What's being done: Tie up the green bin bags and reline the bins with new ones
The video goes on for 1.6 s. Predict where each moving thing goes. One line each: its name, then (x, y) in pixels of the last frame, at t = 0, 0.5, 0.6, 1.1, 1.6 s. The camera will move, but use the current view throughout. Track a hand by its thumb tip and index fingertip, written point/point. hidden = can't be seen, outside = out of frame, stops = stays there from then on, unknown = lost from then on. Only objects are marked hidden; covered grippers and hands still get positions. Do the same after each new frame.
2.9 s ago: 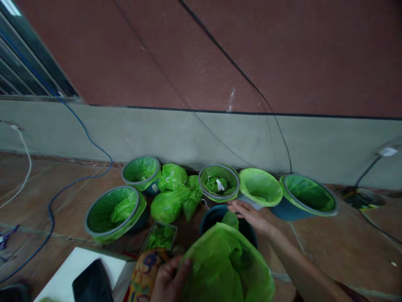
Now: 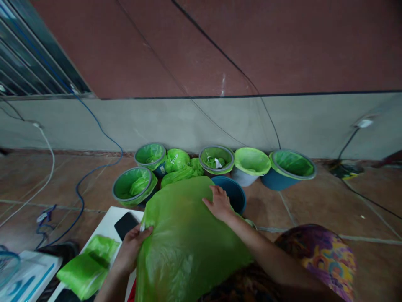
green plastic bin bag: (187, 237) (182, 241) (182, 240) (195, 224) (195, 196)
left hand: (156, 230)/(155, 226) (144, 245)/(143, 240) (145, 243)/(145, 239) (142, 219)/(136, 201) (138, 209)/(139, 200)

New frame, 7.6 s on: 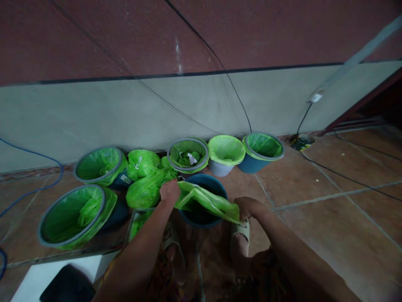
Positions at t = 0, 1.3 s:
left hand: (177, 186)/(178, 187) (182, 201)/(182, 183)

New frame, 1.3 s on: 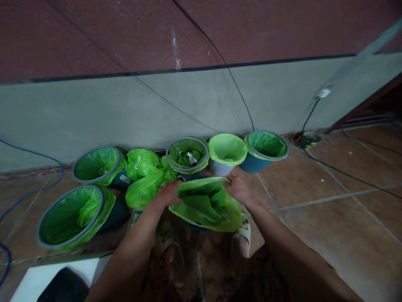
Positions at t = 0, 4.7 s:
left hand: (180, 203)/(181, 184) (176, 207)/(178, 201)
right hand: (225, 183)/(222, 181) (187, 214)/(183, 210)

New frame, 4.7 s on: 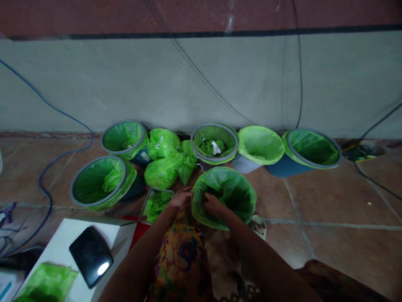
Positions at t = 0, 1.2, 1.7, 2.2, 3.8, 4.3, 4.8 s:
left hand: (194, 195)/(195, 189) (194, 188)/(194, 183) (193, 183)/(195, 182) (208, 172)/(210, 175) (212, 173)/(209, 166) (208, 171)/(208, 171) (208, 179)/(204, 165)
right hand: (204, 204)/(200, 199) (204, 187)/(207, 193) (205, 193)/(203, 196) (232, 163)/(231, 169) (245, 188)/(244, 189) (228, 169)/(226, 170) (231, 176)/(230, 176)

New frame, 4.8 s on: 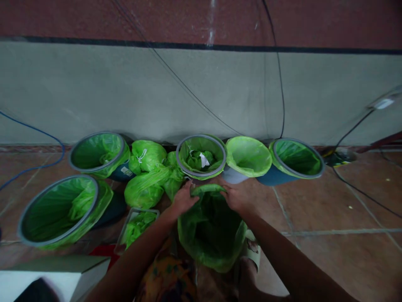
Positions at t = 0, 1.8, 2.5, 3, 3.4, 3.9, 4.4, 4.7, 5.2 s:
left hand: (197, 197)/(192, 181) (198, 187)/(198, 192) (197, 194)/(193, 195) (206, 190)/(203, 190) (197, 192)/(191, 181) (199, 189)/(202, 188) (194, 202)/(198, 201) (193, 194)/(197, 193) (202, 190)/(204, 183)
right hand: (222, 192)/(220, 191) (221, 183)/(218, 186) (224, 185)/(222, 187) (214, 189)/(212, 188) (234, 203)/(235, 206) (220, 181)/(217, 183) (214, 193)/(212, 185) (209, 188)/(206, 187) (218, 172)/(219, 176)

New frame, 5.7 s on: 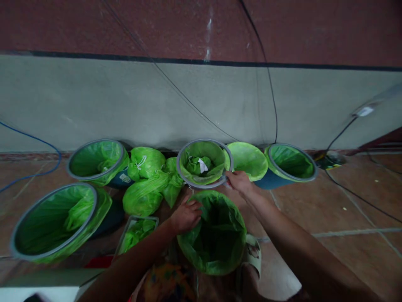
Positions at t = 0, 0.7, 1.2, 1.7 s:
grey bin rim ring: (205, 164) (210, 223) (213, 232) (212, 231)
left hand: (200, 217)/(202, 216) (184, 209)/(185, 207) (182, 221)/(185, 218) (182, 222)/(184, 219)
right hand: (226, 174)/(227, 185) (241, 222)/(244, 234) (243, 229)/(247, 240) (242, 229)/(246, 236)

